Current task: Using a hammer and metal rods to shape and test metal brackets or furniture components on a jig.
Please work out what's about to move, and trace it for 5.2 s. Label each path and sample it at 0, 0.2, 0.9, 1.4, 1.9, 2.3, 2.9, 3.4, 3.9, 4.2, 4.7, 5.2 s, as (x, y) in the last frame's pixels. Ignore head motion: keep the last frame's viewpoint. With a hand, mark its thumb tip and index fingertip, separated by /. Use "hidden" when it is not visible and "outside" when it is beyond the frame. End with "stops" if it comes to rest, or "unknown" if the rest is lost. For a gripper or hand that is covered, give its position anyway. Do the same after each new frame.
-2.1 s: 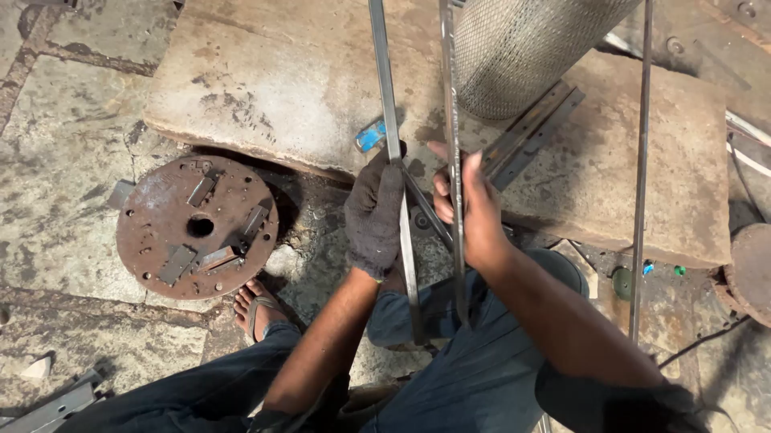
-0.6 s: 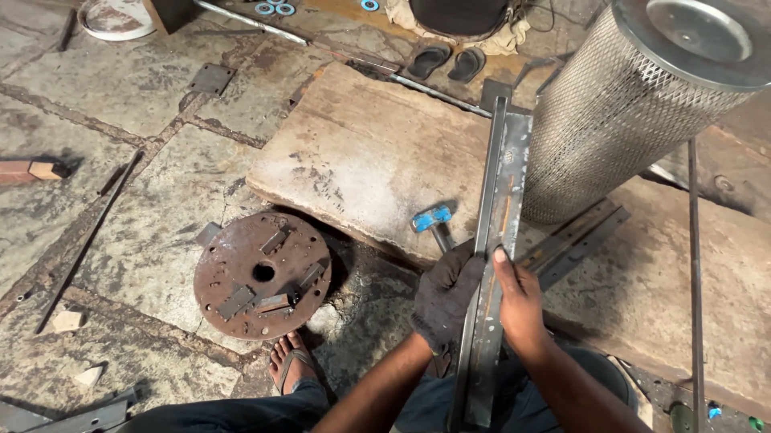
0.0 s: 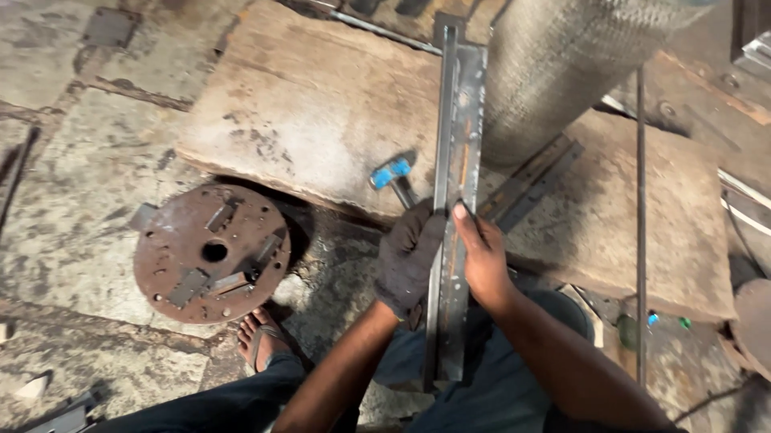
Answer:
thin square metal rod: (440, 207) (444, 201) (448, 204) (446, 209) (446, 210) (448, 209) (446, 211) (435, 214) (500, 196) (518, 204) (460, 207) (441, 211)
left hand: (441, 220)/(441, 203) (441, 223)/(442, 205) (439, 225)/(433, 207) (436, 225)/(434, 210) (436, 228)/(430, 208) (439, 231)/(438, 211) (436, 233)/(428, 213) (425, 227)/(425, 210) (427, 231)/(433, 234) (428, 227)/(440, 226) (422, 226)/(428, 215) (422, 230)/(428, 222)
right hand: (462, 212)/(452, 237) (467, 210)/(453, 235) (470, 206)/(454, 225) (465, 208)/(464, 238) (467, 210)/(454, 233) (469, 207)/(449, 222) (463, 210)/(464, 243) (456, 218)/(456, 250) (452, 225)/(451, 251) (448, 226)/(446, 252) (454, 222)/(447, 247) (452, 221)/(460, 253)

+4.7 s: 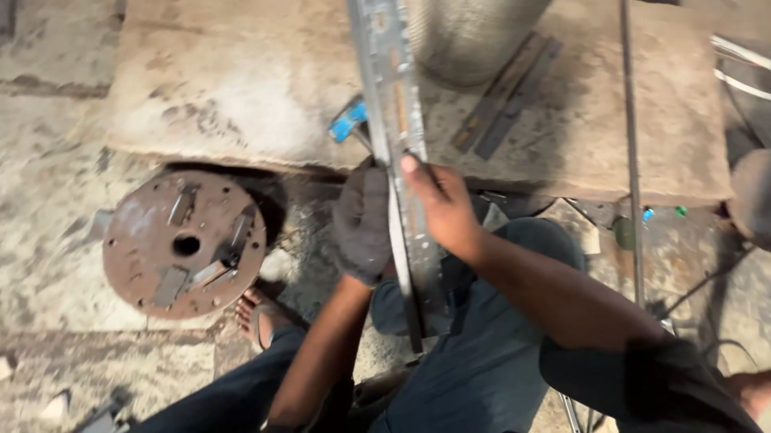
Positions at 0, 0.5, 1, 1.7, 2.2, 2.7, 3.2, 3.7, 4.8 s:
thin square metal rod: (382, 156) (381, 159) (379, 158) (336, 246) (321, 244) (305, 241) stops
flat slotted steel bar: (408, 144) (407, 146) (404, 147) (349, 209) (231, 233) (200, 245) (212, 230) (197, 220) (214, 221)
blue-headed hammer: (349, 121) (349, 121) (349, 121) (349, 121) (349, 121) (349, 121) (365, 125) (311, 181) (287, 107)
left hand: (373, 176)/(379, 161) (375, 180)/(382, 169) (374, 176)/(382, 170) (338, 250)/(332, 255) (306, 254)/(311, 254) (277, 260)/(280, 262) (263, 245)/(276, 251) (266, 237)/(278, 244) (280, 243)/(293, 250)
right hand: (410, 165)/(409, 193) (408, 163)/(424, 197) (408, 164)/(420, 198) (344, 235)/(362, 240) (236, 248)/(254, 242) (205, 260)/(223, 250) (381, 179)/(386, 161) (325, 226)/(341, 236) (208, 176)/(207, 190)

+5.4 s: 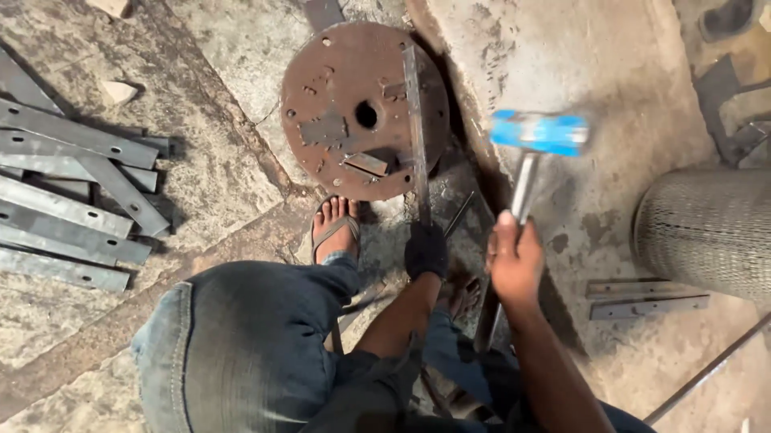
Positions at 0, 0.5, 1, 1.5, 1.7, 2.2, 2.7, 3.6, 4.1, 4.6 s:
thin square metal rod: (452, 226) (452, 226) (452, 226) (452, 226) (452, 226) (452, 226) (437, 265) (544, 249) (747, 294) (734, 285)
flat slotted steel bar: (418, 135) (410, 122) (418, 130) (467, 135) (595, 126) outside outside outside outside (769, 314)
blue-headed hammer: (537, 136) (494, 88) (540, 178) (588, 205) (619, 201) stops
left hand: (436, 222)/(427, 228) (430, 209)/(425, 220) (438, 216)/(429, 226) (479, 224)/(461, 223) (572, 253)/(547, 243) (675, 383)/(685, 352) (453, 280)/(437, 258) (554, 262)/(536, 258) outside outside/(764, 279)
right hand: (503, 219)/(499, 231) (466, 173)/(472, 177) (526, 236)/(545, 245) (587, 239)/(611, 233) (630, 278)/(661, 261) outside outside outside (744, 349)/(727, 351) (720, 350)/(705, 340)

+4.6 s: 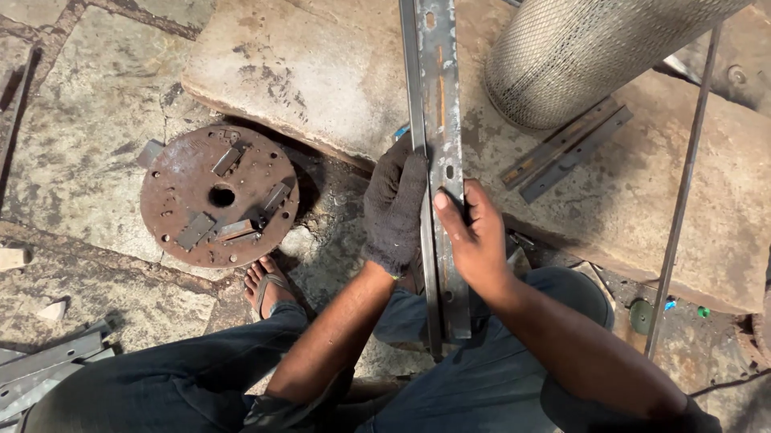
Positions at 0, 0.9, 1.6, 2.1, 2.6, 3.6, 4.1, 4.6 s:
thin square metal rod: (420, 150) (425, 157) (420, 154) (416, 153) (422, 157) (428, 163) (424, 159) (439, 169)
flat slotted steel bar: (446, 150) (449, 152) (463, 149) (458, 148) (447, 154) (454, 158) (500, 168) (464, 165)
left hand: (418, 160)/(416, 136) (425, 168)/(421, 142) (421, 167)/(420, 139) (415, 168)/(409, 139) (424, 168)/(418, 144) (434, 174)/(425, 146) (423, 177)/(422, 149) (439, 182)/(435, 158)
right hand: (442, 198)/(439, 197) (443, 200)/(441, 199) (460, 187)/(451, 191) (458, 189)/(455, 184) (445, 200)/(451, 190) (451, 198)/(457, 186) (528, 174)/(487, 164) (465, 190)/(464, 184)

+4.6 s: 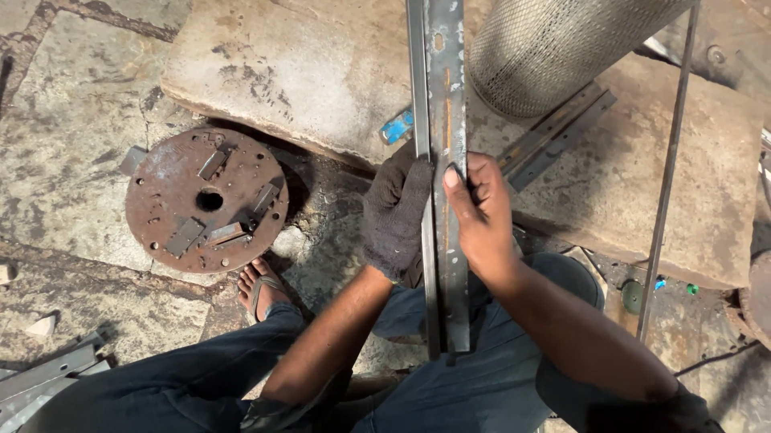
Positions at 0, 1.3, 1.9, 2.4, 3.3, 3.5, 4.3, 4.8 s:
thin square metal rod: (424, 156) (435, 160) (349, 251) (338, 243) (321, 230) stops
flat slotted steel bar: (449, 150) (459, 154) (417, 186) (295, 190) (242, 207) (245, 207) (240, 202) (249, 189)
blue-headed hammer: (399, 126) (399, 126) (399, 126) (399, 126) (399, 126) (402, 147) (245, 117) (255, 122)
left hand: (424, 169)/(420, 145) (435, 172)/(436, 153) (353, 244)/(346, 250) (318, 234)/(320, 236) (287, 234)/(296, 242) (291, 233)/(298, 240) (294, 228)/(300, 233) (307, 225)/(314, 232)
right hand: (451, 176)/(451, 170) (460, 172)/(460, 165) (413, 200)/(422, 185) (296, 201)/(299, 183) (400, 181)/(417, 164) (424, 193)/(440, 184) (250, 206)/(257, 195) (293, 206)/(304, 212)

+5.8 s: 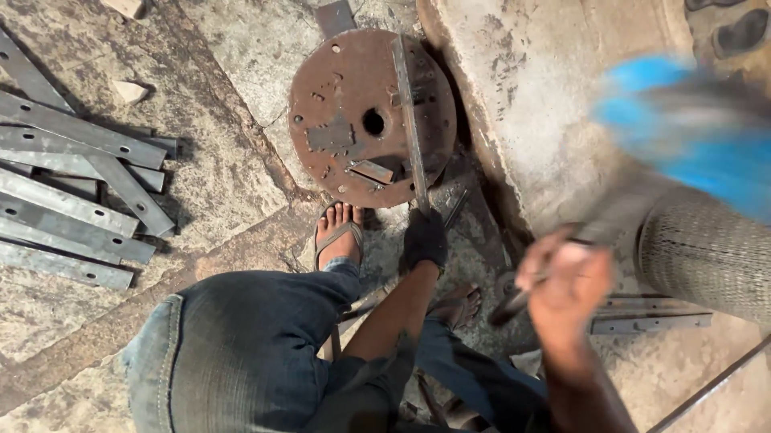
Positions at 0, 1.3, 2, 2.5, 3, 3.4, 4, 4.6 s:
thin square metal rod: (451, 220) (451, 220) (451, 220) (451, 220) (435, 253) (428, 258) (565, 274) outside
flat slotted steel bar: (410, 120) (421, 116) (448, 144) outside outside outside outside outside
blue-headed hammer: (687, 138) (443, 149) (574, 185) (608, 162) stops
left hand: (432, 207)/(426, 216) (442, 202)/(434, 204) (459, 232)/(447, 241) (671, 381)/(643, 336) (463, 239)/(448, 213) (428, 262)/(417, 251) (549, 272)/(536, 263) outside
right hand: (560, 249)/(547, 244) (456, 223)/(470, 232) (588, 258)/(608, 255) (701, 347)/(720, 323) outside outside outside/(761, 405) (735, 364)/(694, 355)

